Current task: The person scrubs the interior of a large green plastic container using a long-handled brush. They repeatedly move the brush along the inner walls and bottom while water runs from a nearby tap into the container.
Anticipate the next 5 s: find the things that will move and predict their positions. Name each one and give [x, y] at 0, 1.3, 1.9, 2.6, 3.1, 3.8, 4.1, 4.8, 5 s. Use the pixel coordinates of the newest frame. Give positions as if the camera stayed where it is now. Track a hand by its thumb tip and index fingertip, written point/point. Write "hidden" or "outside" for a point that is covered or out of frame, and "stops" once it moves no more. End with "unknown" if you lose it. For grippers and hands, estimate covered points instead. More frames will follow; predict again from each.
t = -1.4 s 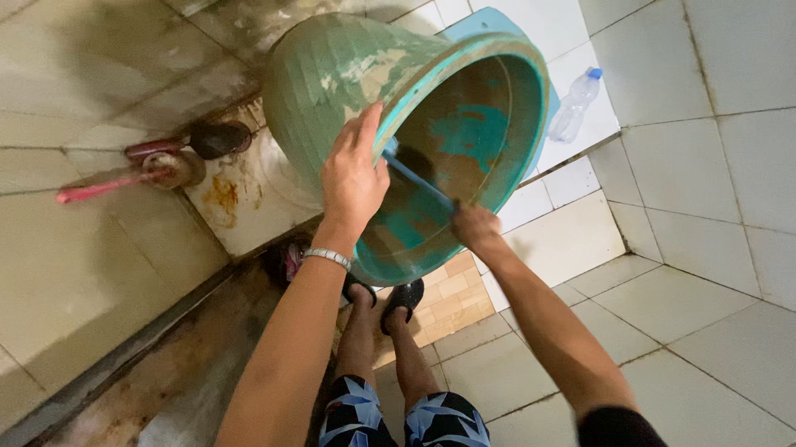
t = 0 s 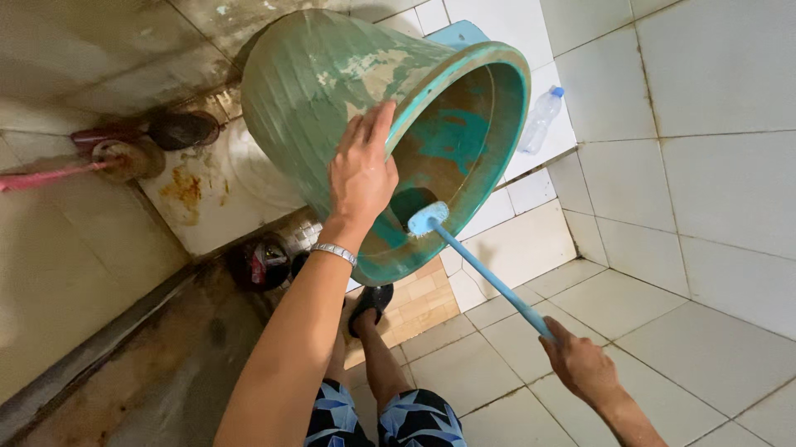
large green plastic container: [388, 139] [408, 155] [402, 145] [401, 146] [393, 149] [416, 147] [403, 150] stops
blue long-handled brush: [486, 274] [424, 221] [490, 297] [397, 200] [492, 301] [409, 205] [486, 286] [404, 200] [455, 249]
right hand: [540, 339]/[546, 318] [460, 262]/[462, 246] [544, 367]/[548, 347] [412, 220]/[416, 221] [547, 379]/[554, 360] [441, 243]/[444, 230] [536, 355]/[541, 340] [433, 224]/[434, 227] [506, 303]/[504, 294]

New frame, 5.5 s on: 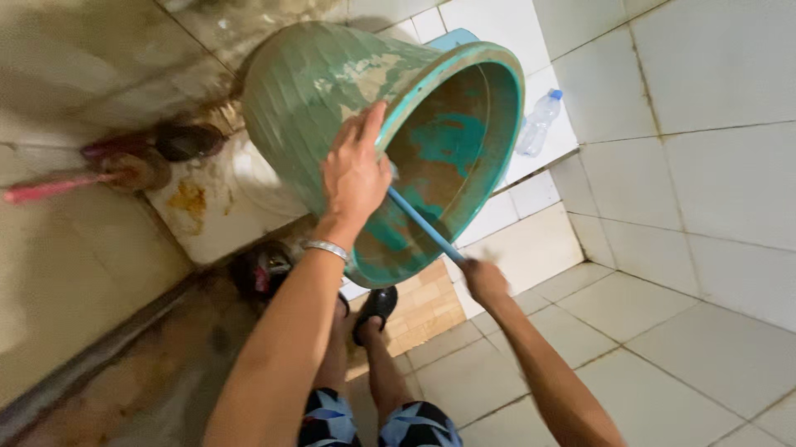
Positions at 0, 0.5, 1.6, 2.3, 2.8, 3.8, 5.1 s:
large green plastic container: [383, 147] [402, 145] [410, 145] [406, 146] [394, 144] stops
blue long-handled brush: [423, 223] [447, 229] [481, 247] [410, 181] [523, 262] [525, 261] [481, 218]
right hand: [466, 267]/[465, 268] [494, 272]/[499, 280] [540, 299]/[545, 306] [438, 203]/[449, 209] [588, 326]/[606, 345] [582, 322]/[598, 340] [527, 264]/[544, 283]

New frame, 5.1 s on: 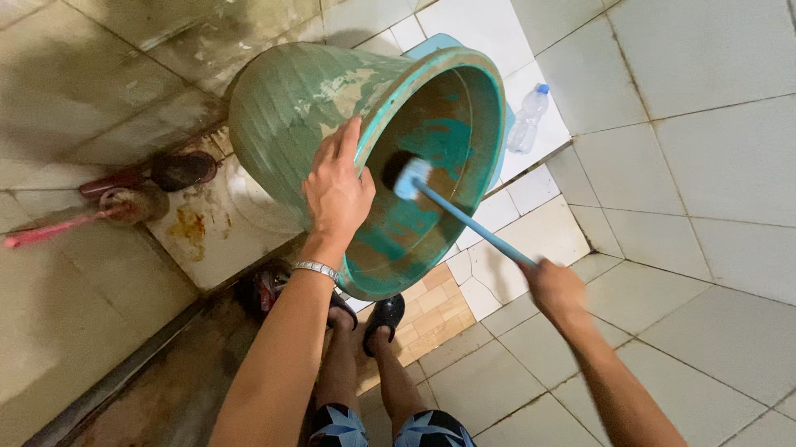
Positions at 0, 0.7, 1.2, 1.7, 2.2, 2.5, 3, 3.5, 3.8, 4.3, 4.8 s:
large green plastic container: [369, 161] [372, 157] [379, 160] [379, 165] [374, 167] [381, 168] [378, 173] [390, 168] [387, 167] [382, 164] [385, 172]
blue long-handled brush: [470, 222] [500, 238] [425, 187] [475, 222] [444, 202] [399, 170] [518, 256] [401, 168] [457, 210] [427, 192] [461, 225]
left hand: [362, 169]/[353, 115] [364, 167]/[358, 113] [367, 163]/[361, 109] [364, 166]/[359, 113] [364, 168]/[356, 116] [362, 167]/[356, 116] [364, 171]/[355, 117] [365, 168]/[358, 116] [364, 170]/[356, 116] [363, 165]/[357, 110] [336, 169]/[358, 121]
right hand: [520, 265]/[539, 282] [558, 295]/[580, 309] [461, 217]/[476, 229] [530, 270]/[546, 282] [488, 239]/[503, 249] [434, 196]/[450, 205] [576, 313]/[591, 331] [429, 190]/[446, 200] [507, 250]/[513, 260] [467, 229]/[478, 238] [509, 272]/[518, 277]

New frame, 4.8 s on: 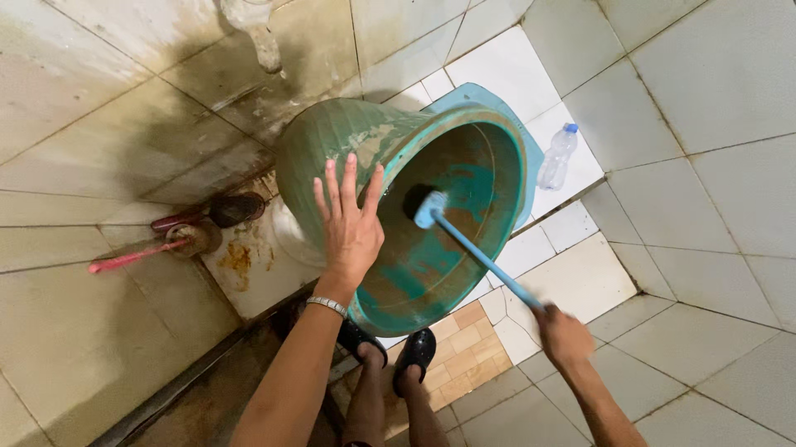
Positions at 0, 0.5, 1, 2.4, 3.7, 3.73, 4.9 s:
blue long-handled brush: [484, 260] [467, 240] [460, 234] [540, 288] [484, 225] [476, 219] [467, 197]
left hand: [361, 206]/[378, 164] [383, 202]/[385, 155] [380, 202]/[392, 154] [408, 182]/[392, 148] [402, 186]/[389, 153] stops
right hand: [534, 308]/[544, 313] [511, 286]/[521, 293] [504, 272]/[515, 283] [601, 355]/[612, 356] [531, 267]/[544, 277] [519, 259]/[533, 267] [508, 221]/[528, 232]

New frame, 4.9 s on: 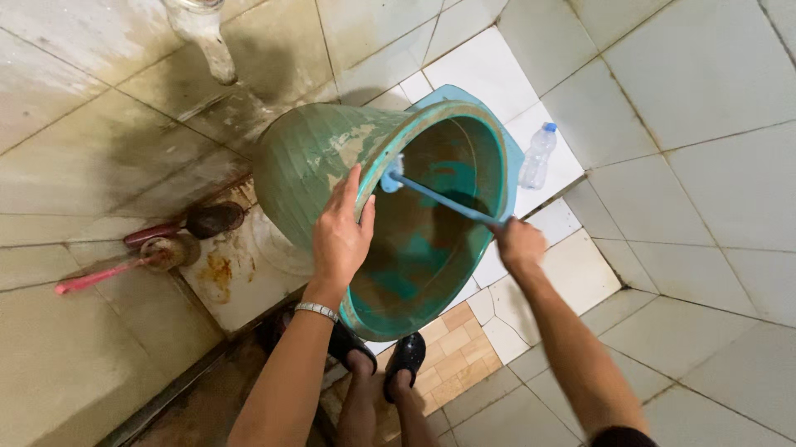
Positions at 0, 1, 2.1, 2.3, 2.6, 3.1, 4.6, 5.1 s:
large green plastic container: [383, 209] [385, 207] [376, 204] [377, 203] [374, 207] [376, 206] [377, 209] [364, 209]
blue long-handled brush: [445, 201] [446, 212] [439, 221] [418, 214] [495, 251] [441, 232] [437, 243] [455, 284]
right hand: [486, 224]/[507, 235] [490, 240]/[508, 250] [484, 251]/[492, 252] [444, 226]/[454, 227] [560, 295]/[571, 291] [485, 267]/[501, 271] [482, 275]/[500, 286] [511, 339]/[521, 346]

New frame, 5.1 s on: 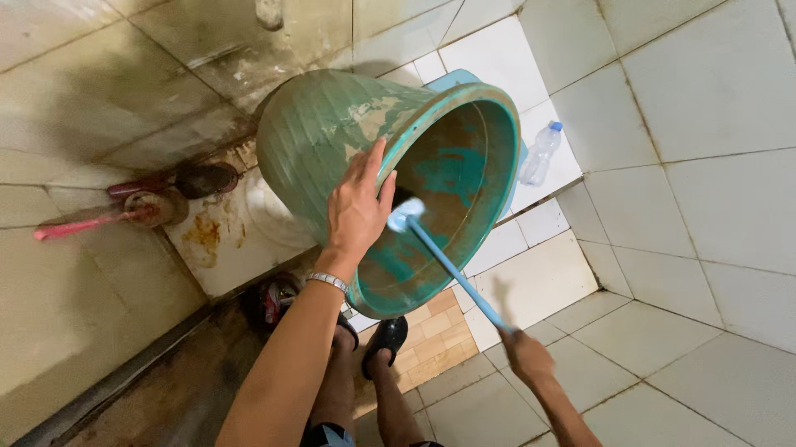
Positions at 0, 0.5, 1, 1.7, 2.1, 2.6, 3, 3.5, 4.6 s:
blue long-handled brush: [454, 272] [426, 257] [472, 309] [402, 242] [470, 333] [362, 262] [404, 313] [350, 251] [363, 237]
left hand: [392, 173]/[380, 136] [395, 177]/[385, 140] [394, 175]/[383, 138] [395, 176]/[385, 139] [390, 175]/[378, 137] [382, 180]/[372, 141] [372, 184]/[362, 144] [338, 198]/[330, 160] [359, 190]/[350, 152]
right hand: [504, 330]/[511, 338] [468, 304]/[480, 317] [536, 371]/[563, 414] [428, 276]/[425, 261] [528, 397]/[529, 393] [376, 278]/[373, 286] [464, 379]/[475, 405] [365, 274]/[375, 294] [373, 261]/[386, 264]

